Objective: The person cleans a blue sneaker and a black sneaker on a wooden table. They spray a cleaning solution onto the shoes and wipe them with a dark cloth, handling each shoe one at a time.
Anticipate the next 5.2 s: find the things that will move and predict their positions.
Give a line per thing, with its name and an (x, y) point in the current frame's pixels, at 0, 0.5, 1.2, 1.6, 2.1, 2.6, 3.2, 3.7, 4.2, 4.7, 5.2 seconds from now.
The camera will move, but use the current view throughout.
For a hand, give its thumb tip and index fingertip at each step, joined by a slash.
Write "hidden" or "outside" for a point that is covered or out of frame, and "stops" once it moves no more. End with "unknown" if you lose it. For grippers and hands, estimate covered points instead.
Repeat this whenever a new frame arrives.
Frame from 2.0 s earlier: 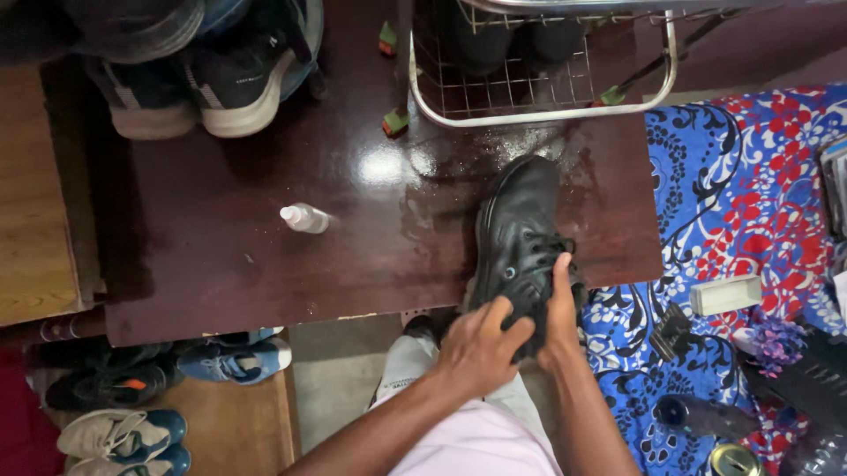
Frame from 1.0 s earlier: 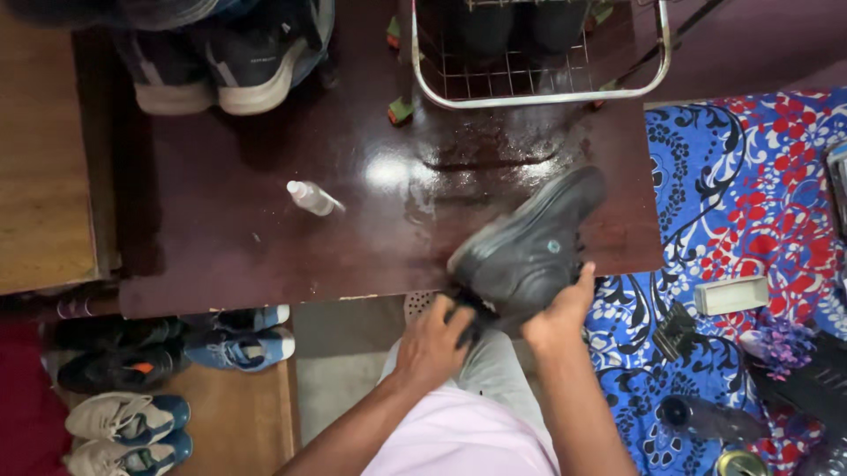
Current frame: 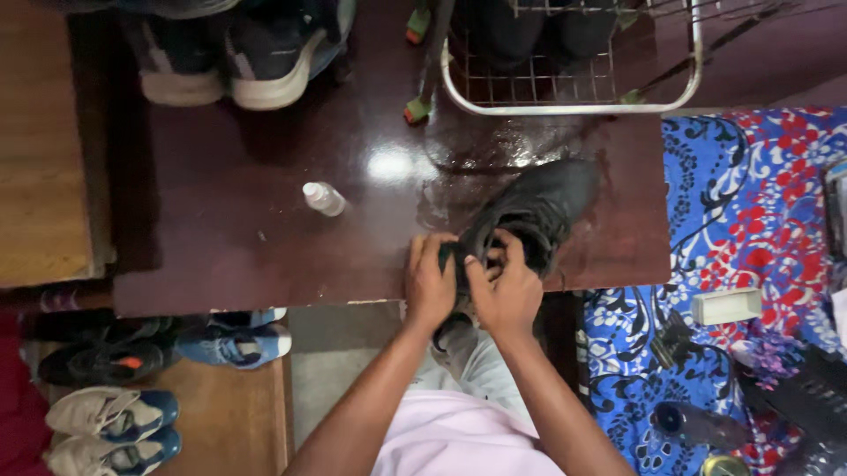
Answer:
black leather sneaker: (527, 227) (529, 218) (527, 235) (541, 234) (536, 237) (548, 227) (546, 225) (540, 229) (537, 233) (538, 235) (536, 225)
dark cloth: (451, 262) (450, 260) (452, 268) (458, 208) (459, 171) (409, 199) stops
small clear spray bottle: (324, 200) (324, 200) (324, 200) (324, 200) (324, 200) (324, 200) (327, 193) (377, 244) (428, 221) (435, 217) (428, 242)
left hand: (450, 254)/(449, 240) (452, 261)/(450, 247) (460, 269)/(455, 250) (462, 208)/(454, 192) (463, 184)/(458, 158) (401, 242)/(367, 212) (349, 192)/(309, 177) (380, 246)/(355, 179) (438, 247)/(432, 165) (436, 240)/(432, 170) (427, 267)/(424, 203)
right hand: (471, 258)/(496, 233) (470, 248)/(495, 228) (473, 258)/(496, 253) (488, 193)/(479, 203) (511, 210)/(490, 215) (572, 200)/(552, 204) (570, 201)/(573, 221) (545, 199)/(546, 224) (541, 210)/(515, 226) (537, 199)/(547, 235) (541, 182)/(510, 193)

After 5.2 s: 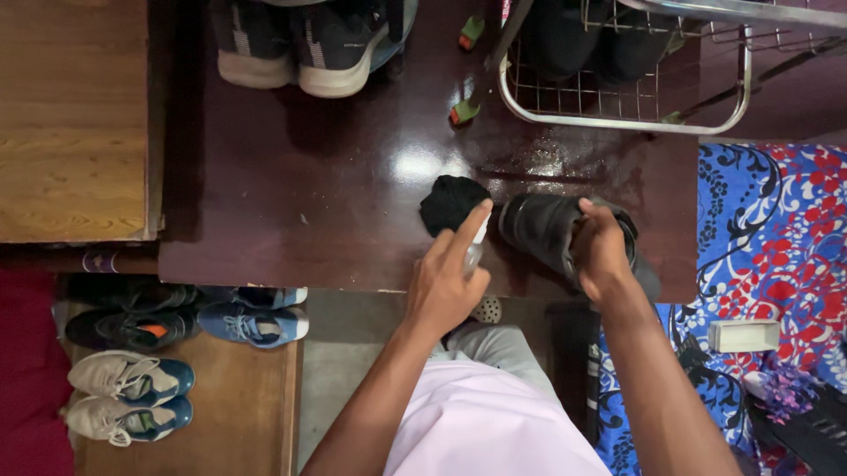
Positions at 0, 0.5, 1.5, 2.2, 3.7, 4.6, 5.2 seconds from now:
black leather sneaker: (574, 242) (577, 243) (584, 235) (595, 253) (591, 251) (599, 250) (584, 247)
dark cloth: (453, 205) (453, 205) (453, 205) (463, 202) (520, 234) (567, 206) (501, 260)
small clear spray bottle: (474, 245) (476, 208) (359, 187) (360, 174) stops
left hand: (473, 268)/(482, 206) (479, 237)/(486, 171) (379, 188)/(348, 162) (473, 227)/(459, 185) (535, 235)/(523, 231) (575, 216)/(570, 207) (504, 259)/(497, 247)
right hand: (585, 202)/(551, 208) (589, 206)/(579, 229) (542, 205)/(556, 199) (532, 241)/(545, 233) (572, 230)/(538, 244) (556, 241)/(538, 252) (560, 220)/(537, 232)

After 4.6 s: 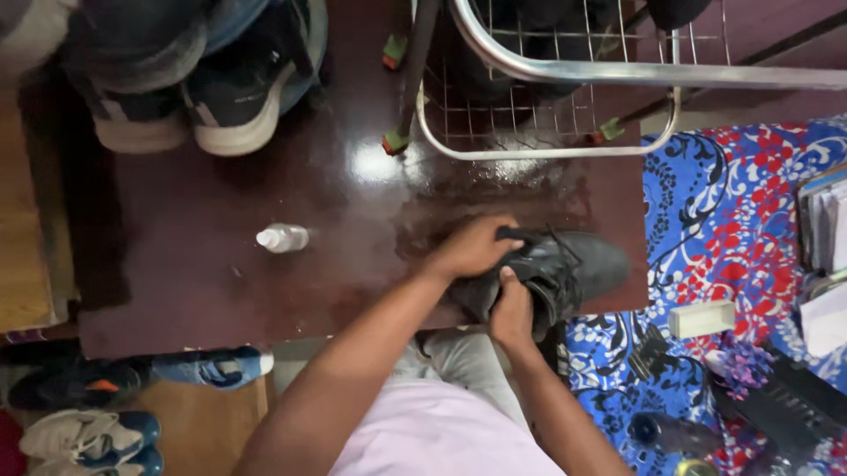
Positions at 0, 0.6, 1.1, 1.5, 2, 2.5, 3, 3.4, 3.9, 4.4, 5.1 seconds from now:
black leather sneaker: (549, 274) (533, 274) (533, 279) (514, 281) (510, 293) (536, 267) (542, 274) (533, 276) (540, 278) (520, 289) (520, 303)
dark cloth: (511, 235) (449, 300) (443, 247) (484, 320) (449, 285) (518, 282) (492, 247) (481, 200) (516, 337) (498, 185) (495, 204)
left hand: (519, 247)/(515, 235) (452, 299)/(443, 288) (449, 249)/(439, 241) (491, 327)/(475, 302) (467, 284)/(436, 264) (538, 295)/(537, 266) (514, 260)/(501, 239) (494, 206)/(480, 186) (539, 351)/(529, 331) (499, 186)/(484, 170) (499, 210)/(498, 185)
right hand: (505, 270)/(491, 278) (505, 251)/(487, 261) (521, 231)/(485, 239) (520, 212)/(489, 224) (466, 265)/(495, 258) (553, 207)/(553, 217) (557, 214)/(560, 220) (553, 211)/(555, 221) (558, 215)/(556, 229) (525, 222)/(517, 226) (516, 222)/(514, 243)

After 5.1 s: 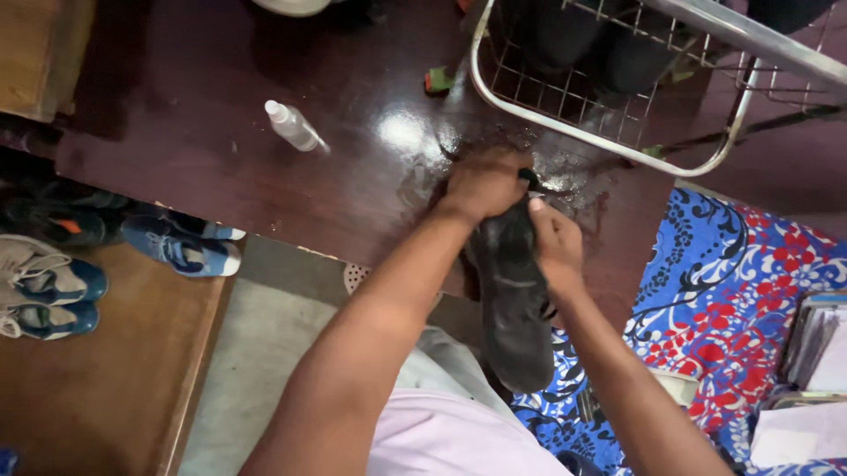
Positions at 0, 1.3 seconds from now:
black leather sneaker: (513, 284) (569, 279)
dark cloth: (524, 177) (493, 305)
left hand: (527, 183)/(535, 158) (506, 326)/(503, 310)
right hand: (540, 200)/(529, 223) (645, 228)/(627, 233)

